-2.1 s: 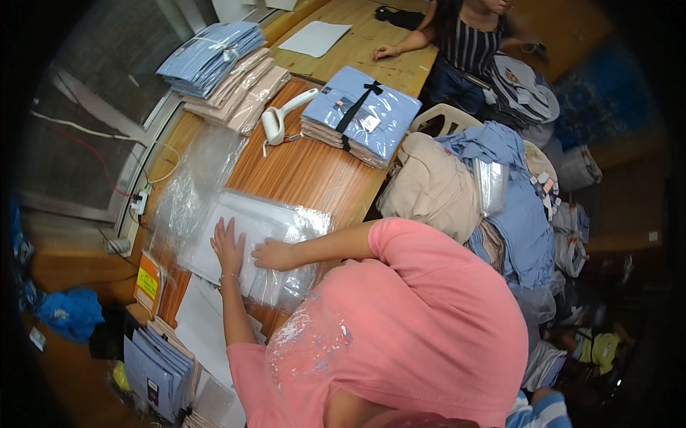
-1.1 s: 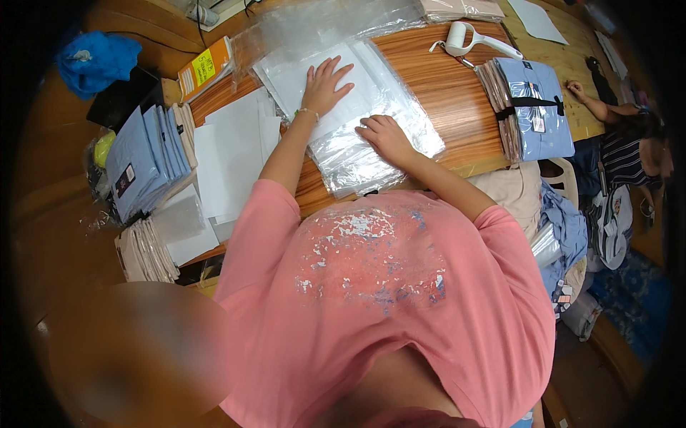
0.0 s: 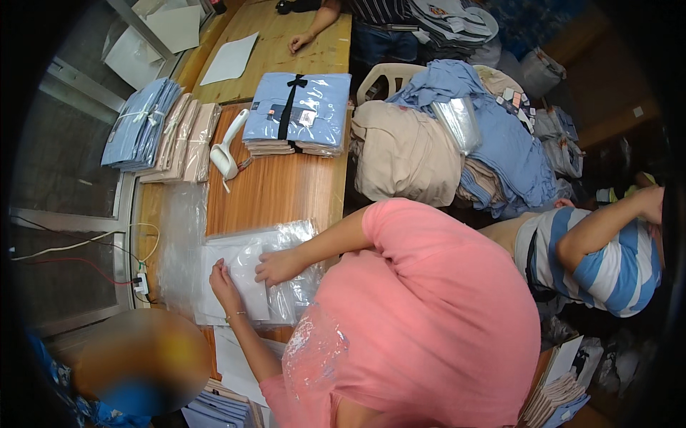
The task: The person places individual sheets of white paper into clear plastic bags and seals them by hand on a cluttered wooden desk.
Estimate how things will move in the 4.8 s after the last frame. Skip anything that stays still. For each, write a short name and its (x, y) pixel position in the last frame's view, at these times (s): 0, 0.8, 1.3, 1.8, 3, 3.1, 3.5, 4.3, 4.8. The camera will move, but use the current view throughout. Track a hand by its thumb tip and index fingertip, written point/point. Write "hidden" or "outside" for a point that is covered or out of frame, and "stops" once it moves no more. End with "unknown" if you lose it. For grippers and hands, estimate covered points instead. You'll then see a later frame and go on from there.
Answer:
left hand: (224, 268)/(223, 262) (242, 257)/(234, 253) (243, 257)/(234, 252) (242, 258)/(234, 252) (304, 306)/(302, 305) (299, 308)/(301, 306) (301, 307)/(301, 307) (302, 316)/(285, 324) (290, 315)/(265, 320)
right hand: (279, 284)/(271, 285) (289, 272)/(284, 275) (301, 284)/(296, 289) (312, 260)/(301, 266) (294, 241)/(291, 237) (294, 241)/(294, 237) (292, 243)/(295, 236) (294, 249)/(293, 242) (281, 251)/(276, 245)

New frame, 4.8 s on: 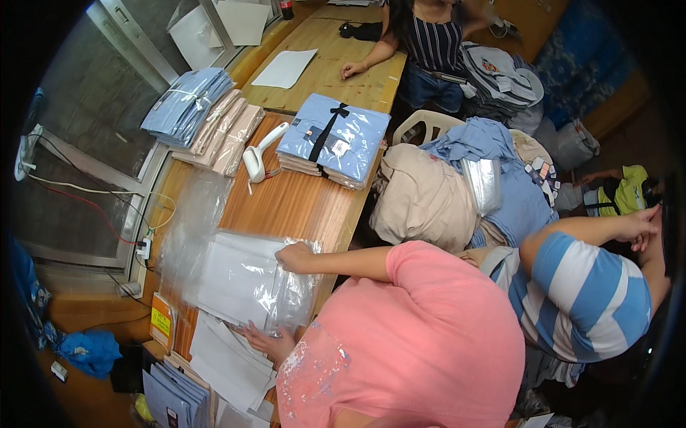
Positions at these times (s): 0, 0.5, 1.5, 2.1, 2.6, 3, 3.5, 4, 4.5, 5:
clear plastic bag: (249, 285) (247, 287) (272, 294) (254, 292) (228, 282) (189, 222) (191, 227) stops
white paper sheet: (236, 282) (227, 286) (242, 331) (223, 331) (197, 365) (210, 389) (230, 345) stops
clear plastic bag: hidden hidden hidden hidden hidden (246, 289) (246, 289) (252, 275) (254, 276) (248, 274)
left hand: (275, 324)/(249, 321) (260, 323)/(265, 319) (286, 359)/(279, 354) (272, 337)/(264, 342) (253, 355)/(248, 355) (254, 390)/(257, 392) (222, 301)/(214, 294) (241, 273)/(234, 262) stops
right hand: (284, 264)/(281, 257) (274, 292)/(271, 282) (254, 261)/(249, 252) (242, 244)/(238, 242) (218, 223)/(217, 221) (210, 173)/(212, 171) (242, 290)/(230, 288) (270, 291)/(266, 289) (278, 297)/(275, 295) (263, 302)/(258, 300)

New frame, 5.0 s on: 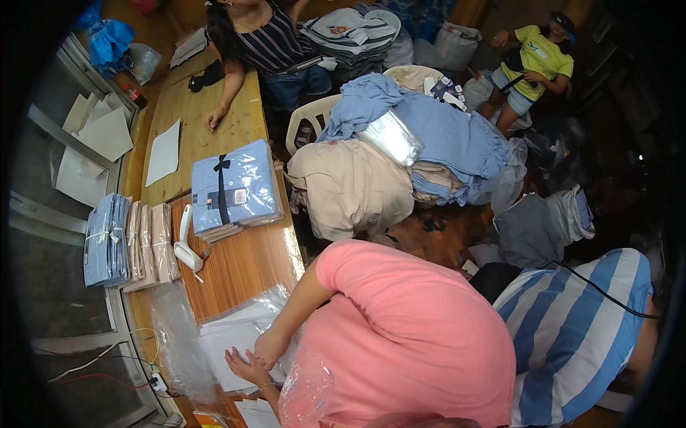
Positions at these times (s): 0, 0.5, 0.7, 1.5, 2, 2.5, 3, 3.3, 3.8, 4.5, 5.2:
clear plastic bag: (247, 348) (249, 348) (249, 347) (250, 348) (255, 348) (262, 357) (264, 354) (266, 354) (232, 376) (193, 397) (199, 387)
white paper sheet: (234, 353) (236, 353) (237, 351) (236, 353) (242, 355) (251, 355) (250, 352) (251, 352) (237, 364) (205, 377) (215, 370)
left hand: (246, 351)/(233, 349) (248, 351)/(234, 349) (245, 351)/(232, 348) (250, 359)/(238, 352) (299, 365)/(297, 359) (322, 364)/(314, 362) (323, 366)/(322, 366) (316, 370)/(318, 367) (229, 408)/(232, 401) outside/(202, 426) (211, 418)/(197, 419)
right hand: (274, 362)/(270, 363) (287, 361)/(284, 360) (296, 359)/(293, 357) (290, 354)/(292, 350) (292, 339)/(280, 343) (293, 300)/(291, 304) (288, 307)/(290, 306) (282, 307)/(286, 306) (199, 326)/(204, 326) (147, 331)/(152, 332) (151, 314)/(155, 317)

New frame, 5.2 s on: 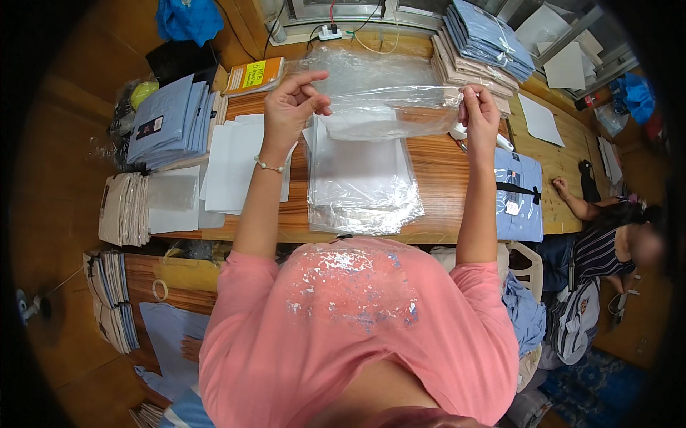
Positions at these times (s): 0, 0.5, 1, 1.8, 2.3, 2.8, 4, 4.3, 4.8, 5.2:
clear plastic bag: (388, 109) (384, 105) (375, 75) (359, 163) (362, 174) (364, 176) (368, 171) (372, 156) (379, 69) (372, 89)
white paper sheet: (375, 123) (374, 116) (373, 91) (364, 140) (366, 153) (366, 155) (370, 167) (357, 162) (243, 164) (247, 165)
left hand: (327, 96)/(326, 76) (315, 88)/(319, 86) (316, 19)/(315, 23) (313, 199)/(312, 199) (321, 216)/(315, 218) (323, 216)/(309, 207) (345, 188)/(340, 181) (321, 185)/(317, 175) (238, 191)/(227, 190) (305, 189)/(297, 170)
right hand: (467, 88)/(459, 90) (462, 88)/(456, 90) (439, 36)/(433, 41) (399, 202)/(396, 205) (394, 229)/(397, 229) (397, 225)/(411, 221) (410, 147)/(419, 143) (424, 129)/(424, 132) (433, 77)/(440, 79) (363, 174)/(362, 150)

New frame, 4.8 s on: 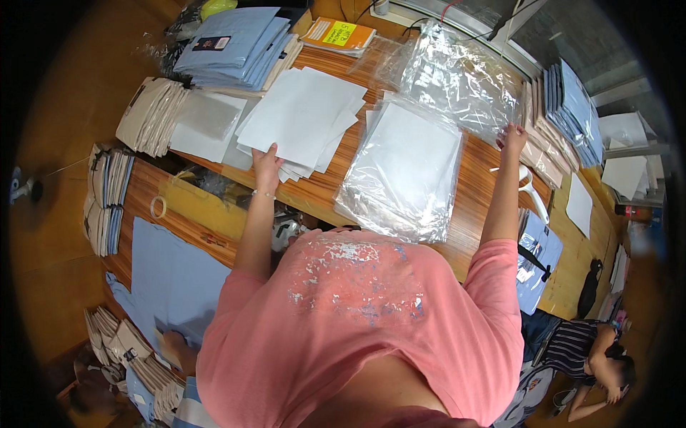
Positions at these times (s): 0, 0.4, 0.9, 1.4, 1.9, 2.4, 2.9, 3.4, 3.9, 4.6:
clear plastic bag: (461, 86) (452, 107) stops
left hand: (276, 144)/(264, 138) (347, 171)/(346, 149) (417, 169)/(429, 155) unknown
right hand: (507, 119)/(512, 123) (406, 181)/(416, 158) (391, 213)/(388, 201) (382, 208)/(384, 204) (386, 216)/(385, 211) (408, 239)/(406, 219) (419, 229)/(419, 221) (421, 229)/(423, 229) (420, 243)/(423, 236) (434, 246)/(432, 238)

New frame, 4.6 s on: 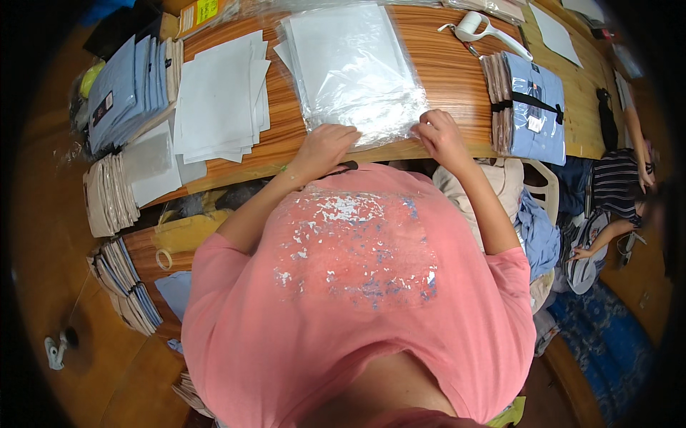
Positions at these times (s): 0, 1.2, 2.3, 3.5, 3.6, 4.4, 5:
clear plastic bag: (352, 75) (352, 79) (355, 88) outside stops
white paper sheet: (346, 56) (349, 61) (343, 92) (212, 102) stops
left hand: (347, 146)/(359, 134) (318, 142)/(304, 135) (303, 110)/(299, 101) (361, 66)/(362, 43) (363, 63)/(363, 41) (362, 52)/(365, 31) (363, 54)/(365, 34)
right hand: (423, 134)/(415, 127) (405, 127)/(417, 114) (403, 59)/(408, 56) (356, 122)/(348, 113) (358, 120)/(351, 112) (358, 127)/(354, 121) (372, 165)/(372, 158)

